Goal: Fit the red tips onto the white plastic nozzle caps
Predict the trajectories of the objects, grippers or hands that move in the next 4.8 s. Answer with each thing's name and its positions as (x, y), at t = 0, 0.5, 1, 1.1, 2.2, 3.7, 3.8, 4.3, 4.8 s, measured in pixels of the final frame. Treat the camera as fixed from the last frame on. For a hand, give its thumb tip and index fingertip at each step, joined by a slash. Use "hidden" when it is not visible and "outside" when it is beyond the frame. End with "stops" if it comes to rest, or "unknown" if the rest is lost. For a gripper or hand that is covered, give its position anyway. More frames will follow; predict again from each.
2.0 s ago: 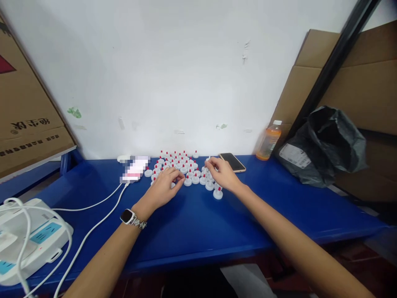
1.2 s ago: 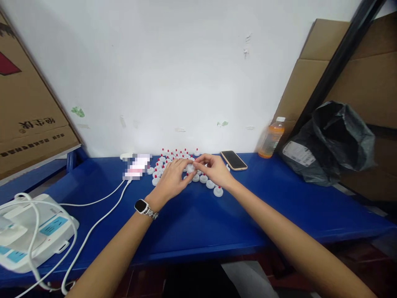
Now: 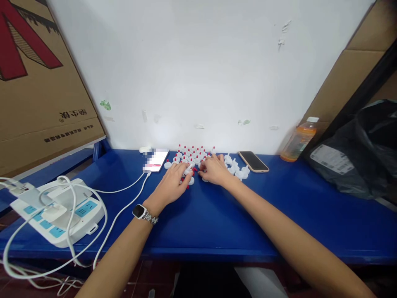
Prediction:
left hand: (193, 174)/(193, 170) (194, 174)/(194, 170) (191, 173)/(191, 170) (191, 173)/(191, 171) (198, 177)/(200, 168) (234, 184)/(234, 172) (242, 187)/(239, 174) (242, 190)/(239, 187) (245, 189)/(246, 178)
right hand: (200, 172)/(203, 173) (202, 174)/(204, 176) (196, 173)/(197, 172) (196, 172)/(197, 173) (195, 166)/(202, 168) (241, 162)/(239, 157) (237, 164)/(238, 156) (224, 168)/(223, 158) (232, 169)/(231, 164)

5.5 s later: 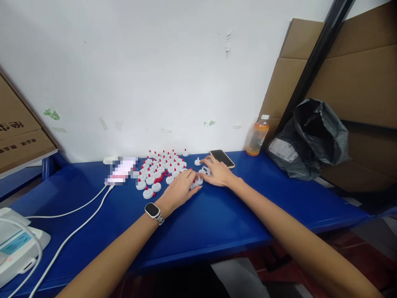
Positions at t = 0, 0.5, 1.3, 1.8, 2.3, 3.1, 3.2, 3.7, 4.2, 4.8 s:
white plastic nozzle cap: hidden hidden hidden hidden hidden (173, 180) (169, 181) (134, 182) (156, 182) (162, 183)
left hand: (202, 186)/(199, 182) (195, 186)/(192, 182) (197, 167)/(199, 166) (193, 169)/(194, 163) (194, 156)/(197, 155) (159, 181)/(161, 176) (162, 184)/(163, 175) (134, 185)/(142, 186) (157, 188)/(156, 187) (166, 188)/(167, 182)
right hand: (199, 174)/(200, 163) (191, 174)/(190, 164) (196, 186)/(197, 173) (194, 189)/(194, 179) (189, 185)/(190, 178) (172, 176)/(173, 180) (169, 177)/(169, 180) (152, 200)/(153, 197) (159, 179)/(163, 180) (159, 176)/(169, 179)

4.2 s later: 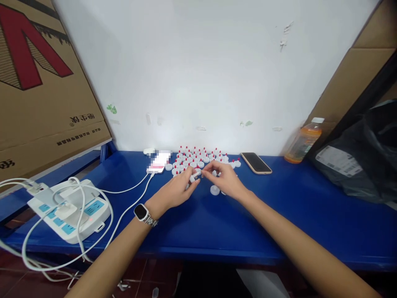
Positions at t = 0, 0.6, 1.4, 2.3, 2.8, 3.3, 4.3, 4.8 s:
white plastic nozzle cap: (195, 175) (203, 177) (195, 186) (197, 196) stops
white plastic nozzle cap: hidden hidden (207, 178) (205, 176) (185, 168) (184, 171) (196, 172) (196, 172)
left hand: (199, 181)/(196, 180) (208, 182)/(208, 176) (202, 189)/(202, 188) (197, 180)/(197, 179) (190, 173)/(191, 165) (190, 174)/(189, 169) (199, 175)/(197, 177) (199, 176)/(197, 177)
right hand: (202, 172)/(203, 174) (206, 170)/(212, 174) (212, 172)/(214, 173) (205, 174)/(206, 176) (200, 170)/(195, 171) (197, 177)/(197, 179) (201, 165)/(204, 168) (199, 165)/(205, 169)

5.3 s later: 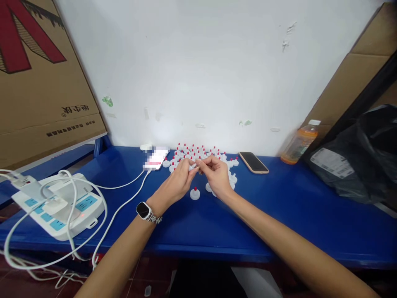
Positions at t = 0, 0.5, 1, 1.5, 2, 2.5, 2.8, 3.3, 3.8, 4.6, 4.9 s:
white plastic nozzle cap: (192, 167) (200, 167) (203, 170) hidden hidden hidden hidden hidden hidden hidden hidden
white plastic nozzle cap: hidden (210, 186) (210, 186) (187, 165) (185, 165) (186, 167) (190, 167) (195, 170) (207, 158) hidden hidden
white plastic nozzle cap: hidden (216, 190) (216, 190) (216, 190) (216, 190) (216, 190) (216, 190) (216, 190) (216, 190) (206, 179) (203, 175)
small red tip: hidden hidden hidden hidden hidden (199, 167) (199, 162) (198, 165) (210, 152) hidden hidden
left hand: (197, 169)/(196, 169) (195, 170)/(193, 160) (195, 172)/(194, 174) (190, 168)/(189, 166) (187, 166)/(185, 169) (190, 167)/(189, 171) (193, 170)/(192, 170) (199, 176)/(197, 172) (198, 172)/(196, 157) (199, 173)/(198, 175) (201, 179)/(201, 167)
right hand: (196, 161)/(201, 167) (201, 163)/(203, 164) (206, 180)/(208, 179) (194, 163)/(192, 166) (194, 174)/(195, 174) (200, 170)/(202, 171) (199, 164)/(202, 163) (198, 164)/(203, 167) (209, 154)/(214, 158) (207, 187)/(210, 183) (199, 167)/(204, 174)

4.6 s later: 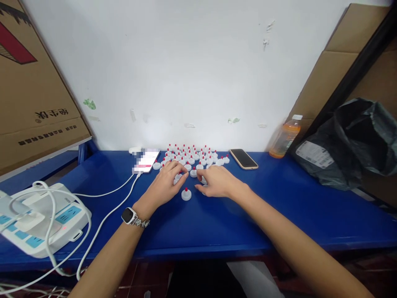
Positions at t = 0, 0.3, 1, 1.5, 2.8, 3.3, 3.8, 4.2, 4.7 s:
white plastic nozzle cap: (196, 179) (193, 175) (171, 167) (180, 170) (192, 180) stops
white plastic nozzle cap: hidden hidden hidden (203, 180) (206, 180) (186, 170) (174, 165) (175, 166) (186, 167)
small red tip: hidden hidden hidden (189, 164) (193, 176) stops
left hand: (189, 174)/(188, 176) (191, 180)/(190, 168) (177, 164)/(175, 169) (187, 175)/(183, 176) (188, 175)/(189, 175) (191, 176)/(192, 165) (175, 169)/(176, 164) (179, 171)/(180, 165) (189, 176)/(189, 168)
right hand: (198, 187)/(201, 182) (188, 168)/(194, 174) (182, 170)/(184, 169) (185, 161)/(190, 163) (201, 172)/(201, 169) (193, 163)/(194, 164) (182, 171)/(182, 171) (184, 164)/(184, 165) (189, 160)/(192, 161)

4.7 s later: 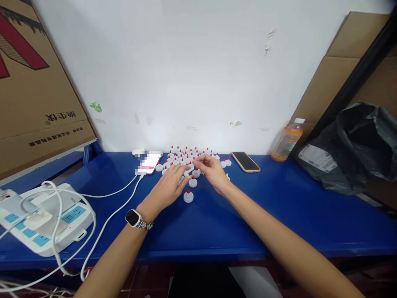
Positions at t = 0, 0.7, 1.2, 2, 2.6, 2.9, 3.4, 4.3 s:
white plastic nozzle cap: (189, 169) (188, 172) (213, 179) (213, 179) hidden hidden hidden hidden
white plastic nozzle cap: hidden hidden hidden (203, 163) (177, 164) (179, 164) (191, 169) (192, 164)
left hand: (192, 178)/(192, 170) (191, 177)/(192, 171) (200, 169)/(201, 166) (201, 170)/(201, 159) (181, 166)/(180, 165) (183, 167)/(183, 166) (195, 173)/(195, 175) (195, 170)/(193, 152)
right hand: (192, 162)/(195, 163) (193, 168)/(200, 169) (212, 176)/(211, 176) (205, 160)/(207, 162) (185, 168)/(187, 168) (186, 167)/(187, 167) (195, 165)/(198, 167) (195, 161)/(203, 165)

